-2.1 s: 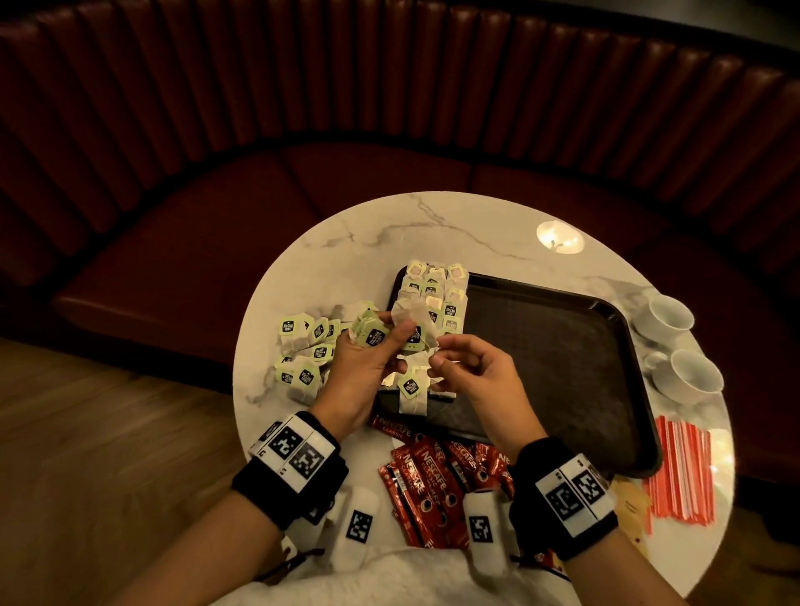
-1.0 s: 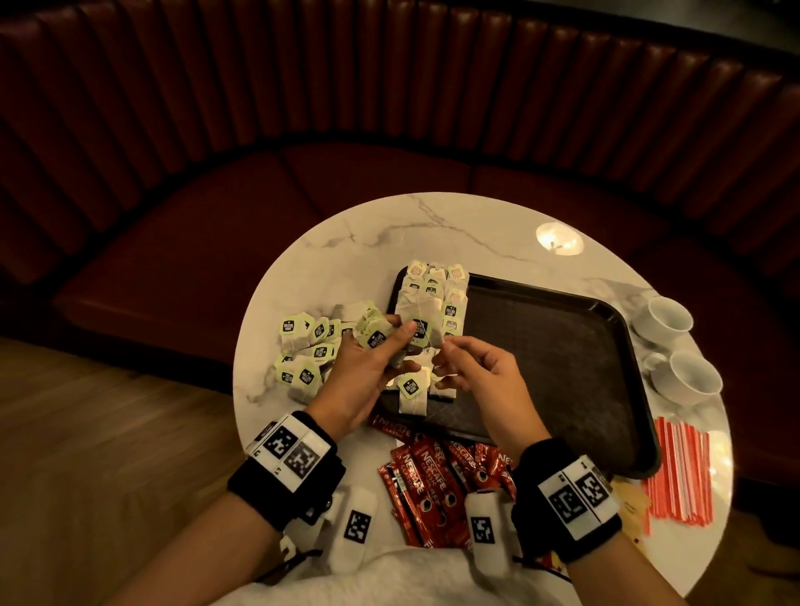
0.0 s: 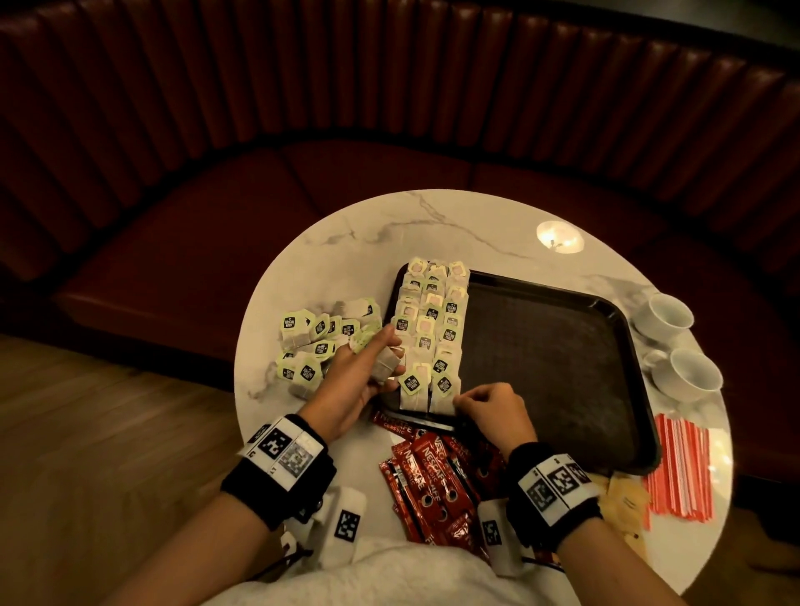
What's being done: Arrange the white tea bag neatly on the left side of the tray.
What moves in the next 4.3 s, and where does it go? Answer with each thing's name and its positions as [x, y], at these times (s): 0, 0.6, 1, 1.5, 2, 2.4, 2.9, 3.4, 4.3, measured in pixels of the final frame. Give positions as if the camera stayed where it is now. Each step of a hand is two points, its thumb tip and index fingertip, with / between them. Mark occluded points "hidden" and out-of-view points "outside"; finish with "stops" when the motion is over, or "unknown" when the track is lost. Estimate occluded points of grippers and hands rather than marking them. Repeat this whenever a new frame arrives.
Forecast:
white tea bag with green tag: hidden hidden [416, 359] [431, 335] [482, 291] [485, 277] [479, 269] stops
white tea bag with green tag: hidden hidden hidden hidden hidden hidden hidden [409, 335] [486, 294]
small bunch of white tea bags: [379, 355] [388, 365] [397, 340] [386, 339] [386, 336] [387, 340] [392, 340] [404, 313] [395, 326]
left hand: [387, 327]/[401, 341] [388, 350]/[409, 357] [413, 333]/[437, 335] [420, 340]/[417, 335] [406, 325]/[415, 334] [385, 337]/[401, 341] [390, 339]/[405, 341] [406, 320]/[422, 315] [389, 326]/[398, 327]
right hand: [458, 393]/[456, 402] [461, 382]/[455, 384] [430, 368]/[429, 350] [442, 353]/[441, 348] [488, 318]/[485, 313] [489, 296]/[489, 295] [498, 285]/[494, 287] [426, 333]/[416, 312] [494, 307]/[491, 303]

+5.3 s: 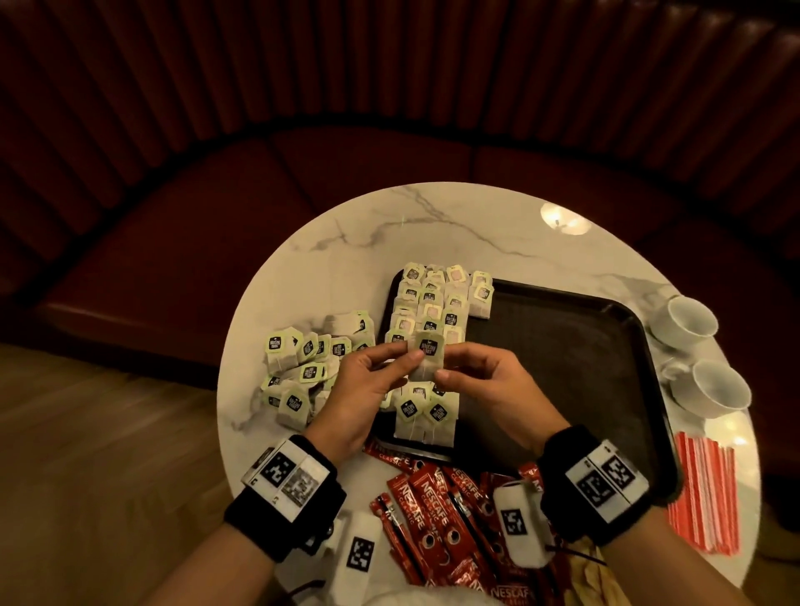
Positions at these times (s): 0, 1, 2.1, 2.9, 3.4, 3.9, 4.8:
small bunch of white tea bags: [426, 355] [478, 318] [482, 324] stops
bunch of white tea bags: [292, 400] [292, 400] [314, 424] [343, 401] [349, 368] [351, 350] [352, 381]
left hand: [420, 355]/[422, 344] [295, 395]/[294, 372] [313, 421]/[299, 399] [337, 362]/[349, 345] [332, 332]/[345, 320] [331, 310]/[346, 314] [373, 325]/[392, 322]
right hand: [438, 373]/[430, 356] [484, 315]/[485, 310] [337, 413]/[344, 384] [360, 381]/[344, 372] [383, 348]/[375, 348] [391, 330]/[375, 329] [373, 346]/[378, 320]

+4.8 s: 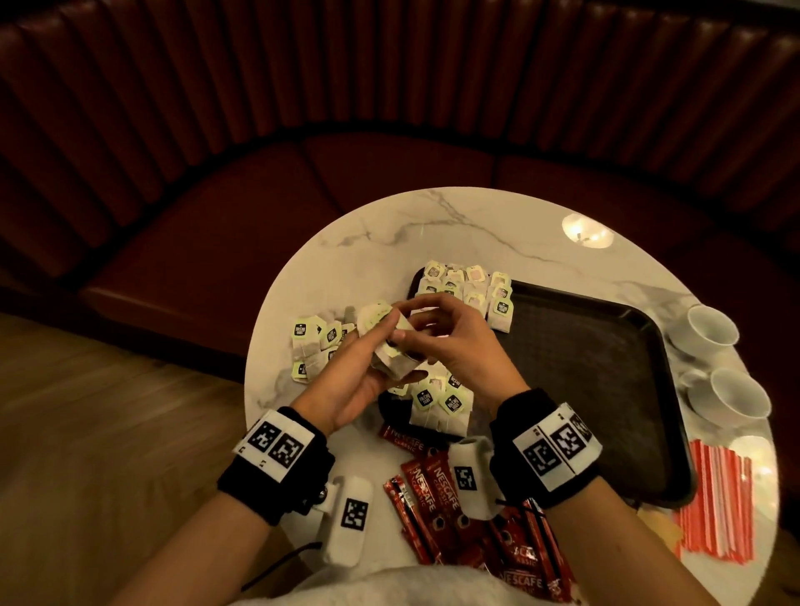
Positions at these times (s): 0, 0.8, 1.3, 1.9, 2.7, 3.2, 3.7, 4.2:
bunch of white tea bags: [386, 337] [361, 322] [371, 317] [368, 315] [383, 325] [380, 322] [378, 324] [385, 327]
white tea bag with green tag: hidden [419, 303] [416, 297] [403, 291] [423, 309] [417, 308] [418, 313] [428, 316]
left hand: [396, 310]/[414, 310] [397, 312]/[394, 312] [406, 314]/[410, 310] [403, 309]/[401, 306] [422, 325]/[419, 321] [417, 325]/[417, 314] [414, 328]/[418, 311] [419, 333]/[421, 315]
right hand: [396, 329]/[401, 307] [421, 325]/[439, 305] [437, 314]/[436, 305] [435, 320]/[431, 320] [448, 306]/[427, 296] [445, 313]/[438, 303] [450, 327]/[453, 320] [450, 320]/[439, 301]

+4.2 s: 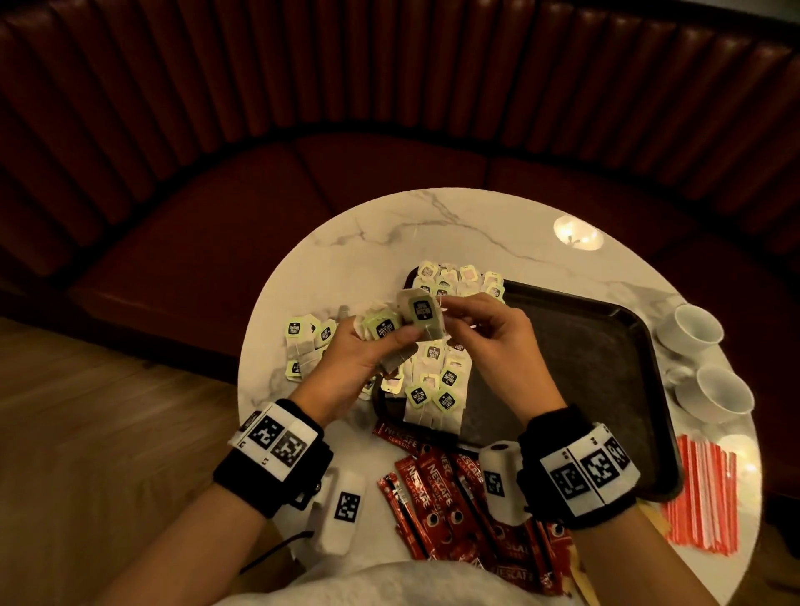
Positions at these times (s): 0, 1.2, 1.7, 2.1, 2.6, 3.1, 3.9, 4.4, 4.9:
white tea bag with green tag: [422, 312] [429, 306] [430, 319] [440, 330] [494, 325] [489, 325] [488, 317] stops
white tea bag with green tag: hidden hidden hidden hidden hidden hidden [405, 349] [462, 321] [494, 336]
left hand: [413, 330]/[415, 313] [421, 328]/[422, 314] [419, 315]/[420, 313] [424, 325]/[423, 322] [403, 328]/[401, 336] [400, 324]/[397, 338] [404, 302]/[411, 316] [399, 318]/[406, 326] [400, 324]/[405, 332]
right hand: [444, 318]/[433, 298] [446, 332]/[435, 328] [439, 344]/[429, 332] [457, 345]/[451, 340] [502, 336]/[502, 335] [498, 327]/[497, 321] [419, 349]/[412, 336] [472, 338]/[467, 331] [501, 346]/[501, 344]

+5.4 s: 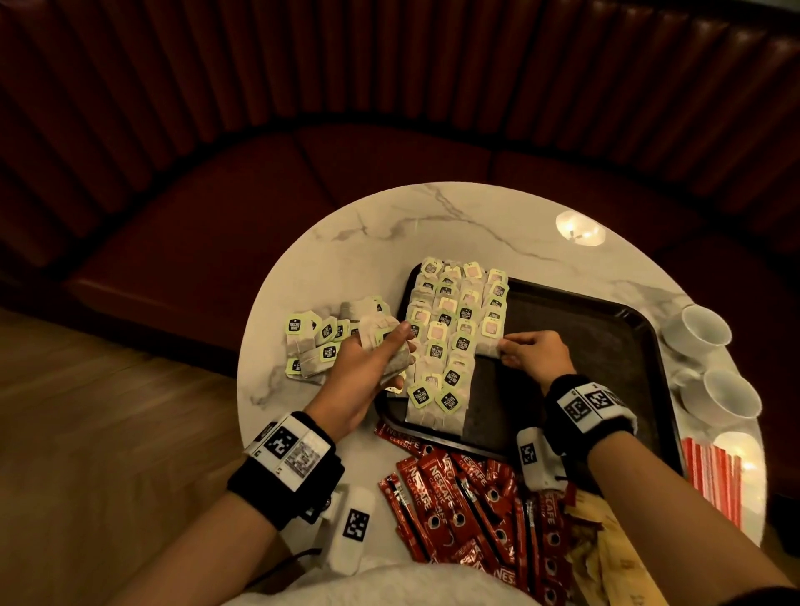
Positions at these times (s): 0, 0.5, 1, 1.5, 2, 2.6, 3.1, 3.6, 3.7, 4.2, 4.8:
bunch of white tea bags: [382, 337] [399, 329] [408, 333] [405, 333] [398, 328] [402, 327] [420, 342] [425, 352] [426, 355] [418, 335] [420, 334]
white tea bag with green tag: hidden [416, 343] [431, 343] [443, 325] [440, 317] [448, 320] [470, 344] [476, 359] [473, 364] [469, 338] [472, 322]
left hand: [405, 325]/[410, 334] [412, 317]/[435, 325] [432, 328]/[442, 325] [447, 345]/[442, 334] [438, 336]/[434, 324] [443, 339]/[441, 329] [457, 363]/[459, 351] [454, 377]/[461, 370] [454, 380]/[461, 371] [447, 347]/[453, 347] [445, 332]/[451, 327]
right hand: [500, 341]/[502, 339] [450, 340]/[440, 339] [447, 357]/[444, 356] [472, 342]/[464, 333] [473, 336]/[466, 333] [476, 337]/[473, 343] [489, 317]/[484, 314] [483, 324]/[476, 317] [488, 318]/[481, 312] [479, 359]/[464, 344] [489, 337]/[476, 327]

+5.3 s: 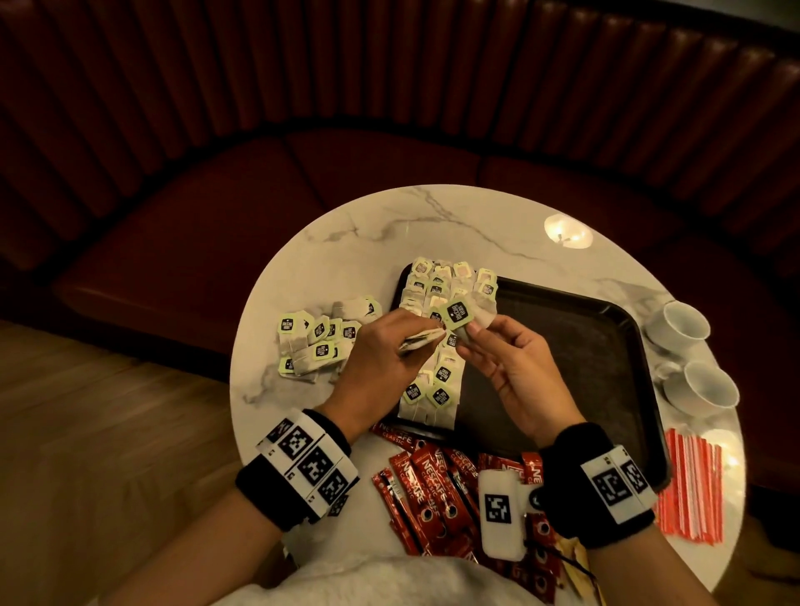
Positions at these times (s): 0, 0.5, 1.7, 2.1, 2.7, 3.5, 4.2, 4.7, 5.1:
bunch of white tea bags: [421, 339] [404, 328] [391, 334] [403, 339] [416, 346] [402, 327] [394, 318] [396, 320] [384, 314]
white tea bag with green tag: [461, 316] [464, 323] [478, 355] [477, 353] hidden hidden hidden [479, 355] hidden
white tea bag with green tag: hidden hidden hidden hidden [420, 341] [451, 313] [431, 324] [441, 322] [428, 316]
left hand: [440, 334]/[440, 324] [433, 330]/[427, 321] [412, 320]/[418, 326] [408, 306]/[420, 319] [397, 300]/[445, 323] [438, 324]/[439, 319] [430, 317]/[426, 310] [430, 322]/[424, 317] [417, 315]/[412, 313]
right hand: [474, 326]/[468, 319] [478, 329]/[466, 315] [480, 365]/[487, 360] [479, 359]/[489, 355] [428, 348]/[426, 351] [461, 320]/[459, 325] [454, 338]/[447, 328] [474, 317]/[467, 297] [470, 330]/[458, 326]

